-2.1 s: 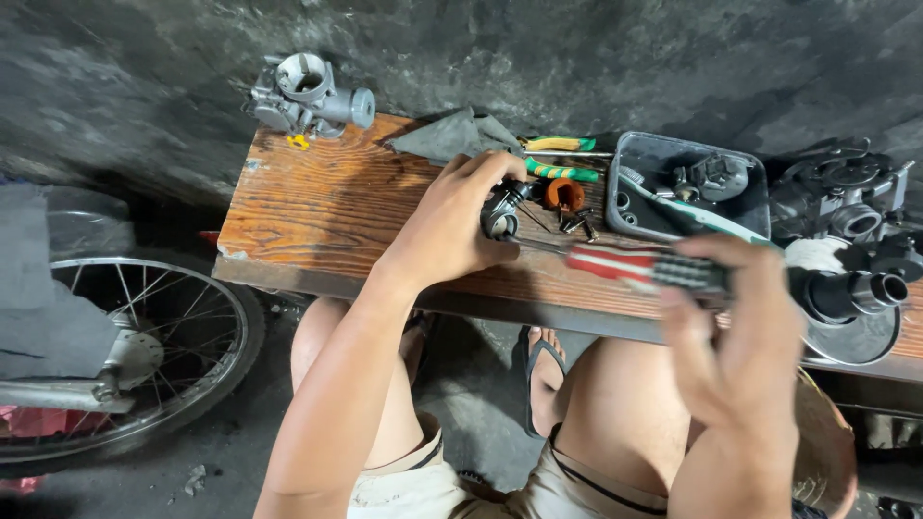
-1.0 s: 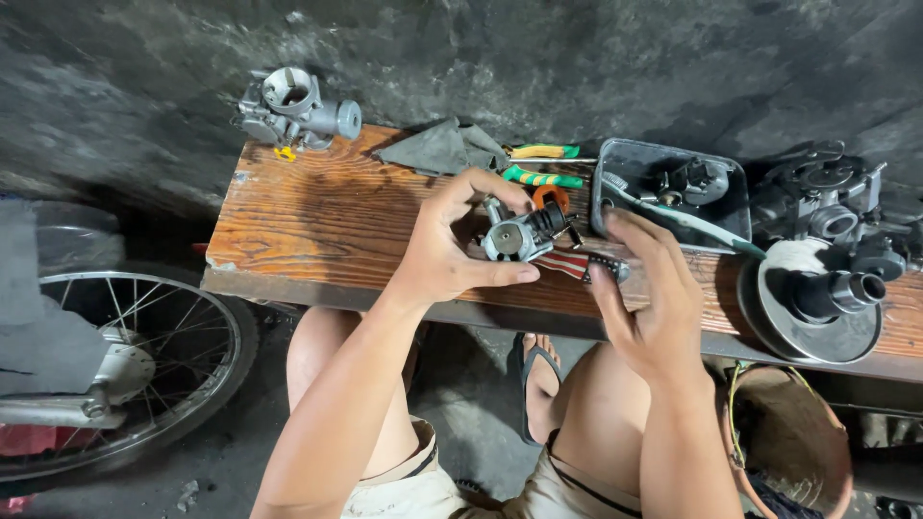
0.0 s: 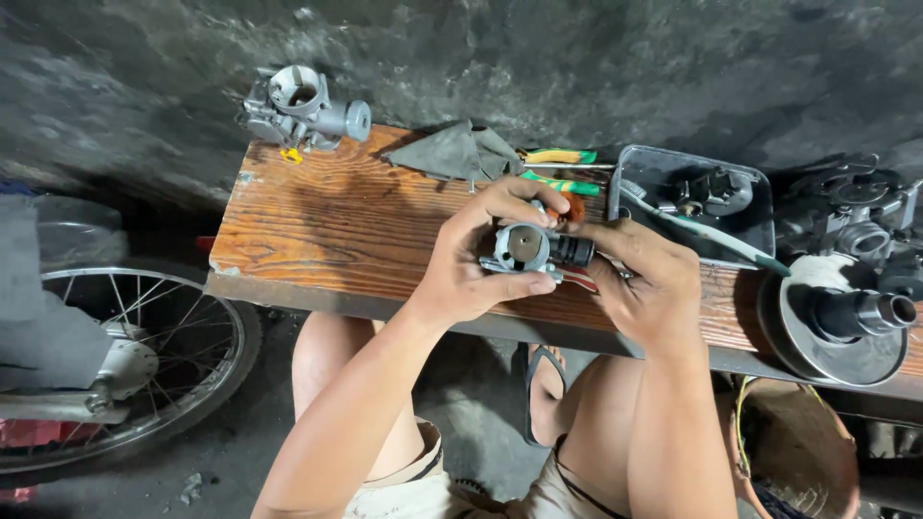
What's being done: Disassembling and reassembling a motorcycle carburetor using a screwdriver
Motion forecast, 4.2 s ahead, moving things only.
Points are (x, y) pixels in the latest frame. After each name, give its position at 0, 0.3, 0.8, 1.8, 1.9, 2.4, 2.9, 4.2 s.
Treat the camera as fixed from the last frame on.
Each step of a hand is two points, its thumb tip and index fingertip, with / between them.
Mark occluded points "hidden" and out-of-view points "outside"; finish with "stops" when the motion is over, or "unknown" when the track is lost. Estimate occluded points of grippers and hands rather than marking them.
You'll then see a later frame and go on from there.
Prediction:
small carburetor body with black fitting: (532, 247) (526, 236) (517, 244) (529, 230) (524, 232) (526, 239) (517, 233) (513, 233)
left hand: (558, 288)/(546, 222) (556, 279)/(519, 196) (483, 250)/(519, 206) (506, 235)/(534, 167) (494, 227)/(528, 167) (499, 227)/(537, 174) (487, 222)/(514, 191) (512, 245)/(519, 194)
right hand: (572, 250)/(569, 230) (571, 253)/(582, 231) (574, 266)/(591, 237) (548, 276)/(619, 258) (560, 277)/(614, 246) (580, 269)/(601, 253) (536, 274)/(573, 276) (540, 272)/(571, 263)

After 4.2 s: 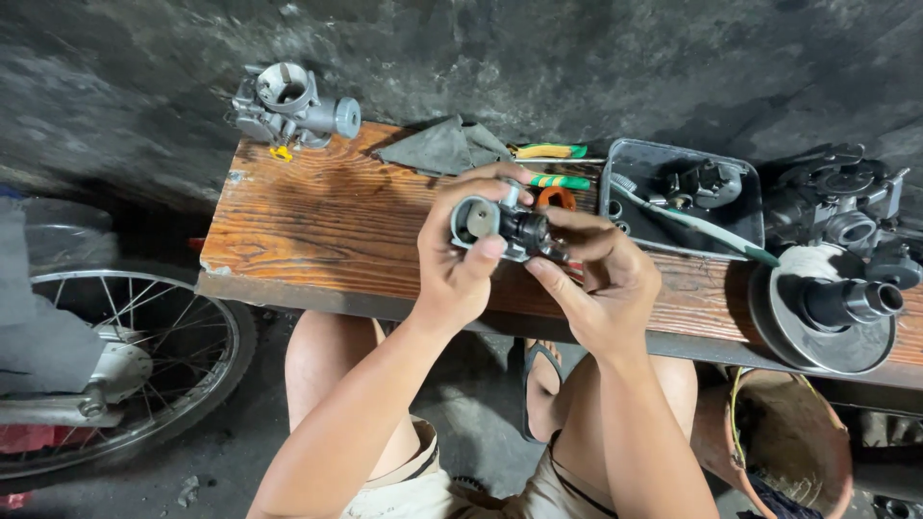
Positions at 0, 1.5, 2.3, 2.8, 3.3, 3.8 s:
small carburetor body with black fitting: (502, 226) (544, 242) (498, 234) (382, 176) (428, 202) (475, 218)
left hand: (500, 238)/(507, 187) (518, 258)/(524, 249) (522, 278)/(523, 197) (410, 166)/(390, 147) (468, 197)/(441, 167) (491, 212)/(487, 193)
right hand: (530, 265)/(562, 256) (545, 262)/(571, 233) (525, 253)/(542, 227) (505, 196)/(499, 190) (504, 177)/(503, 166) (500, 252)/(497, 250)

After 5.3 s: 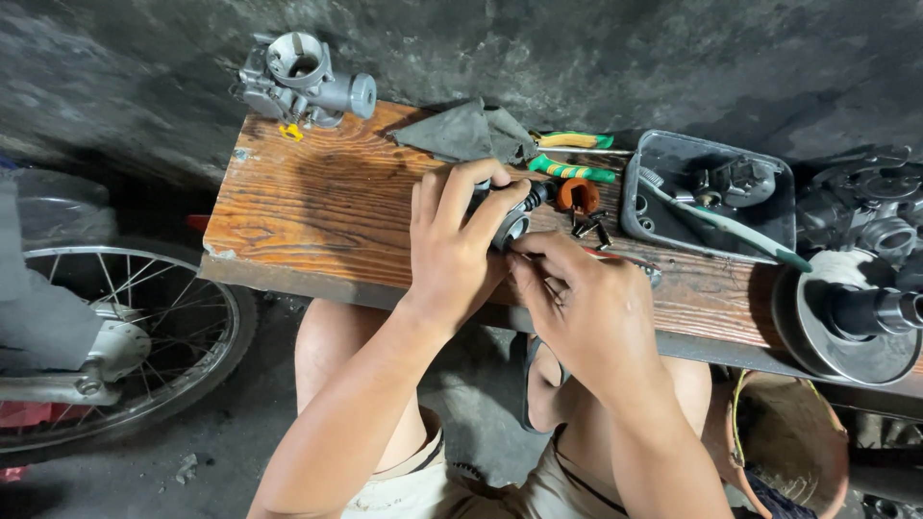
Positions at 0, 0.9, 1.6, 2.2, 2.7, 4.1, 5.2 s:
left hand: (499, 230)/(526, 190) (506, 214)/(518, 190) (491, 222)/(521, 192) (507, 202)/(528, 191) (521, 212)/(520, 193) (552, 237)/(541, 202) (538, 264)/(537, 197)
right hand: (515, 255)/(521, 259) (504, 261)/(504, 264) (508, 264)/(507, 258) (508, 262)/(504, 258) (521, 262)/(522, 258) (535, 236)/(524, 232) (552, 249)/(549, 216)

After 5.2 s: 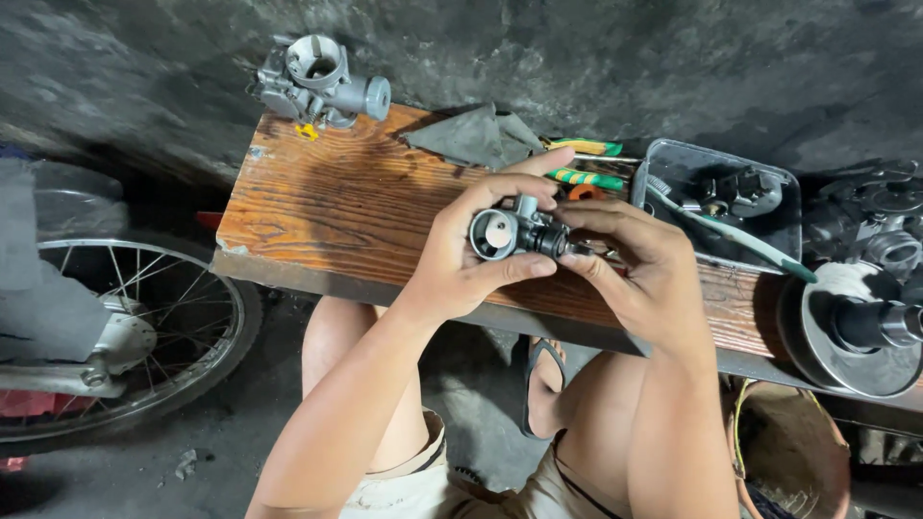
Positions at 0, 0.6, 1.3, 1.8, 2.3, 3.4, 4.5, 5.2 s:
small carburetor body with black fitting: (516, 231) (520, 230) (528, 210) (523, 222) (521, 217) (577, 225) (557, 238) (506, 205)
left hand: (550, 266)/(550, 200) (549, 259)/(508, 209) (534, 224)/(520, 178) (545, 234)/(520, 188) (555, 228)/(512, 189) (547, 230)/(559, 214) (527, 248)/(519, 256) (547, 227)/(529, 175)
right hand: (562, 252)/(560, 220) (533, 275)/(568, 209) (535, 235)/(579, 224) (545, 254)/(578, 231) (547, 246)/(588, 218) (584, 245)/(607, 212) (570, 258)/(579, 224) (542, 245)/(558, 178)

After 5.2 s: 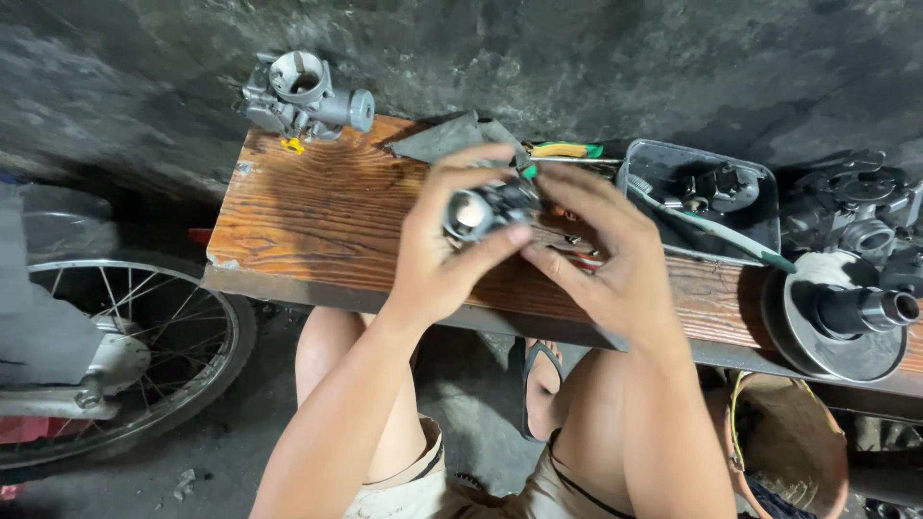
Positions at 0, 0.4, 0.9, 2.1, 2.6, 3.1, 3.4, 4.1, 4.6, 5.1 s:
small carburetor body with black fitting: (487, 209) (426, 174) (414, 156) (496, 218) (507, 236) (506, 243) (506, 241) (509, 245) stops
metal T-handle screwdriver: (584, 161) (570, 157) (555, 160) (715, 226) (678, 285) (671, 294) (669, 295) (651, 333) (646, 334) (641, 330)
left hand: (528, 229)/(509, 180) (452, 166)/(429, 145) (436, 139)/(419, 127) (523, 241)/(511, 169) (533, 260)/(529, 213) (527, 263)/(525, 207) (523, 264)/(522, 184) (513, 270)/(532, 195) (521, 267)/(523, 198) (525, 272)/(531, 203)
right hand: (525, 247)/(537, 181) (509, 174)/(504, 165) (504, 171)/(504, 151) (799, 241)/(801, 230) (743, 301)/(749, 287) (731, 319)/(734, 302) (732, 318)/(729, 295) (661, 349)/(702, 368) (660, 352)/(699, 375) (645, 343)/(696, 385)

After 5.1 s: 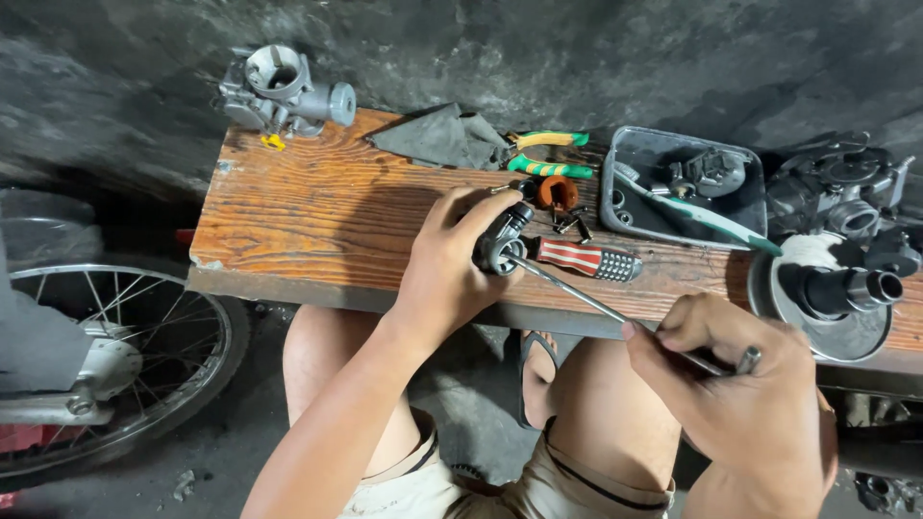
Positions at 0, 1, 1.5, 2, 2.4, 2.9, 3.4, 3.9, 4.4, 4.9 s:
small carburetor body with black fitting: (500, 242) (490, 246) (497, 247) (499, 249) (496, 247) (487, 244) (484, 249) (484, 253) (588, 229) (643, 182)
metal T-handle screwdriver: (627, 320) (608, 329) (622, 333) (624, 330) (638, 315) (684, 162) (600, 119) (516, 121) (552, 107) (552, 107)
left hand: (513, 265)/(516, 195) (528, 215)/(522, 220) (519, 183)/(532, 207) (506, 187)/(490, 198) (501, 185)/(494, 192) (485, 185)/(483, 183) (480, 187)/(476, 187) (473, 175)/(469, 200) (605, 177)/(607, 172) (668, 213)/(653, 171)
right hand: (632, 333)/(683, 373) (616, 330)/(656, 373) (625, 336)/(669, 375) (631, 332)/(664, 356) (646, 323)/(678, 335) (703, 267)/(696, 164) (552, 122)/(570, 132) (516, 138)/(515, 130) (542, 285)/(594, 151) (604, 198)/(675, 138)

